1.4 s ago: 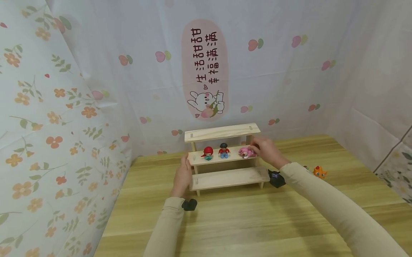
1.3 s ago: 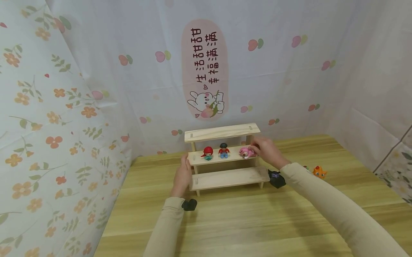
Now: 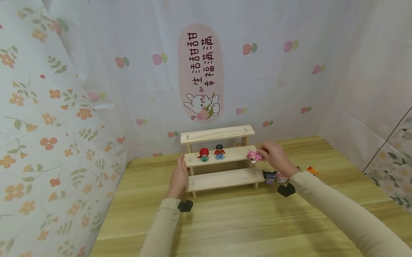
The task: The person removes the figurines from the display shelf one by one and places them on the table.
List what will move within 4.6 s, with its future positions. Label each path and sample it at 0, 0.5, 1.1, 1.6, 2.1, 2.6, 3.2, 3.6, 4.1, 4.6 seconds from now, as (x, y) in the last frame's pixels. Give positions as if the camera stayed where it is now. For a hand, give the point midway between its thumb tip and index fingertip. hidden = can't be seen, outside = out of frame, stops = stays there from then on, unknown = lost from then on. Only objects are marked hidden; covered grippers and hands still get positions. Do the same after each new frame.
pink figurine: (254, 156) (266, 168) (269, 185) (267, 187) stops
right hand: (261, 153) (275, 164) (279, 183) (277, 185) (276, 186) (274, 184) (261, 170) (247, 162) (231, 153) (220, 146)

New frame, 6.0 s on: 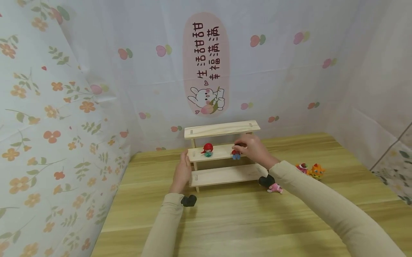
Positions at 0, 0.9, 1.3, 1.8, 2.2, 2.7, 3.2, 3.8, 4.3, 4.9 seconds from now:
black-haired figurine in red and blue: (236, 152) (251, 168) (254, 177) (256, 183) (257, 185) stops
right hand: (236, 148) (251, 164) (253, 172) (256, 178) (257, 181) (258, 182) (258, 181) (248, 172) (236, 167) (225, 158)

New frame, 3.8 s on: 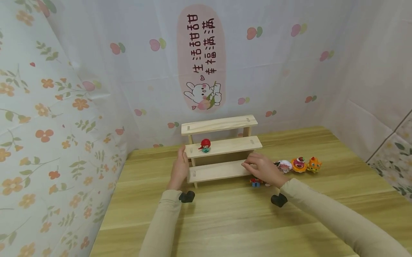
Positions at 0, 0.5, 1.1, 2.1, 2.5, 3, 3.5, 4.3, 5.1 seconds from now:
red-haired mermaid figurine: (205, 146) (205, 146) (205, 146) (205, 146) (206, 145) (207, 146) (213, 147) (228, 153) (241, 168)
right hand: (246, 167) (234, 163) (222, 154) (206, 141) (205, 142) (206, 144) (213, 145) (229, 152) (242, 167)

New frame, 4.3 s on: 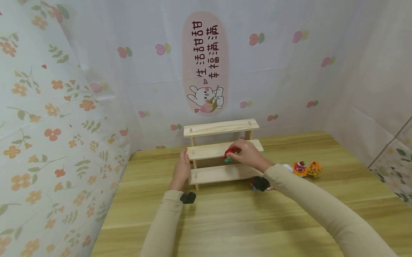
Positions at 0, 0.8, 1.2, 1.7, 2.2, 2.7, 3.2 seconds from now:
red-haired mermaid figurine: (229, 156) (242, 171) (245, 180) (243, 185) stops
right hand: (230, 154) (243, 170) (245, 181) (244, 185) (243, 186) (245, 186) (245, 182)

